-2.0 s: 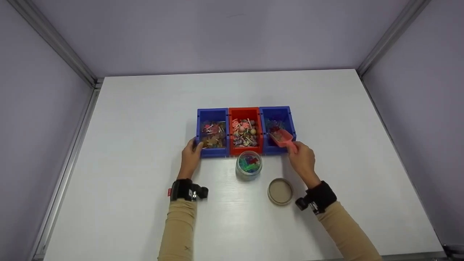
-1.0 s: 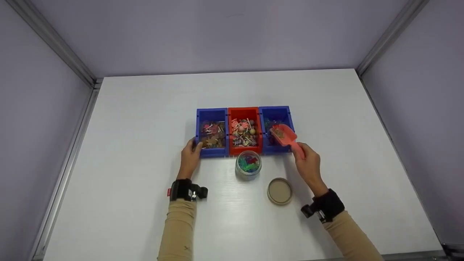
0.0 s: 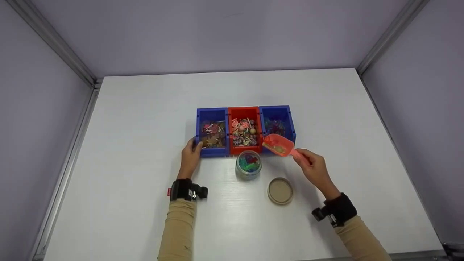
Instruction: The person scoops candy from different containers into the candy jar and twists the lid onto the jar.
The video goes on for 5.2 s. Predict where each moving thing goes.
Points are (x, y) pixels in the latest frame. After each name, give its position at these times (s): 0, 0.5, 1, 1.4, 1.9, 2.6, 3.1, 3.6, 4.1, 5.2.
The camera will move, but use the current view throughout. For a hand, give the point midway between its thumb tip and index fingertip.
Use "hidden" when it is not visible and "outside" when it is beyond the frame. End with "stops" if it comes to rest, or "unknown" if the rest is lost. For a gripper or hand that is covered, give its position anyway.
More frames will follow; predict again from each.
pink plastic scoop: (281, 146) (276, 161) (273, 165) (273, 165) (272, 164) (271, 161) (272, 162) (275, 163) (278, 157) (280, 139)
right hand: (293, 154) (290, 164) (288, 167) (287, 167) (286, 166) (284, 162) (286, 163) (289, 165) (292, 158) (293, 139)

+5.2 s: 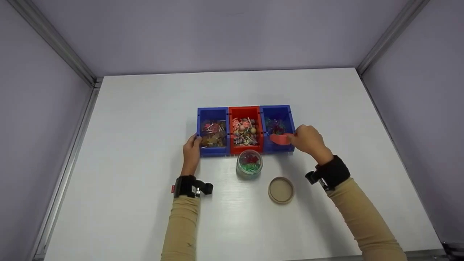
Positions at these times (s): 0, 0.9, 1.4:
right hand: (293, 138) (285, 132) unknown

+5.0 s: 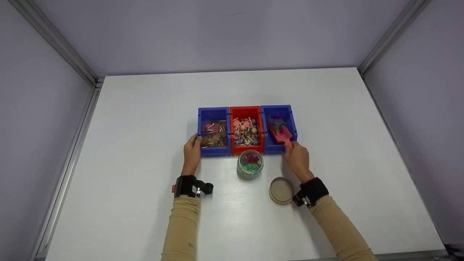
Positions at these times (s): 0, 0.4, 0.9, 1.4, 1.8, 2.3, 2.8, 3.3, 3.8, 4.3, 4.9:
pink plastic scoop: (283, 134) (283, 135) (284, 135) (284, 137) (285, 138) (283, 142) (277, 154) (272, 166) stops
right hand: (287, 145) (289, 145) (290, 145) (291, 147) (292, 149) (293, 152) (290, 162) (287, 170) stops

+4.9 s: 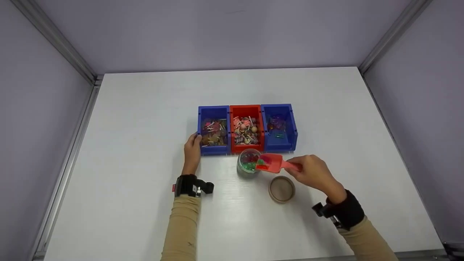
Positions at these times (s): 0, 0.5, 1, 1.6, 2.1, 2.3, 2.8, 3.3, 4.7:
pink plastic scoop: (272, 163) (271, 163) (271, 163) (278, 158) (287, 149) (289, 144) (287, 140) (284, 140) (280, 133)
right hand: (286, 166) (284, 165) (285, 166) (291, 163) (299, 154) (301, 148) (298, 145) (291, 139) (287, 135)

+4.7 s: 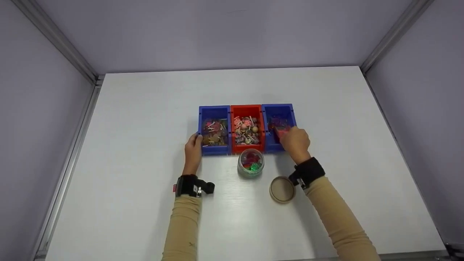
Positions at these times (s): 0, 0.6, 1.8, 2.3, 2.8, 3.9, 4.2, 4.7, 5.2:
pink plastic scoop: (281, 133) (283, 130) (282, 129) (283, 129) (284, 129) (285, 134) (284, 137) (277, 149) (275, 157)
right hand: (288, 135) (287, 136) (287, 139) (288, 138) (290, 138) (293, 143) (294, 145) (290, 153) (288, 157)

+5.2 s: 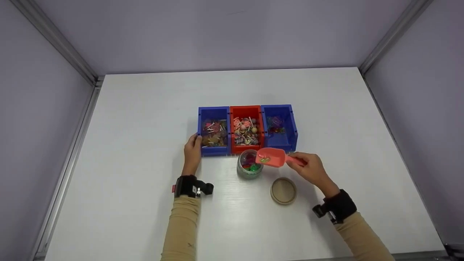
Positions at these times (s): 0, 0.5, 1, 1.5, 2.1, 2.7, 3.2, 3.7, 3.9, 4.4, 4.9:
pink plastic scoop: (274, 157) (273, 160) (274, 159) (274, 158) (274, 159) (275, 160) (279, 156) (284, 149) (286, 145) (284, 139) (283, 137)
right hand: (287, 158) (287, 160) (287, 159) (285, 158) (286, 158) (288, 160) (292, 158) (297, 153) (298, 149) (294, 141) (292, 139)

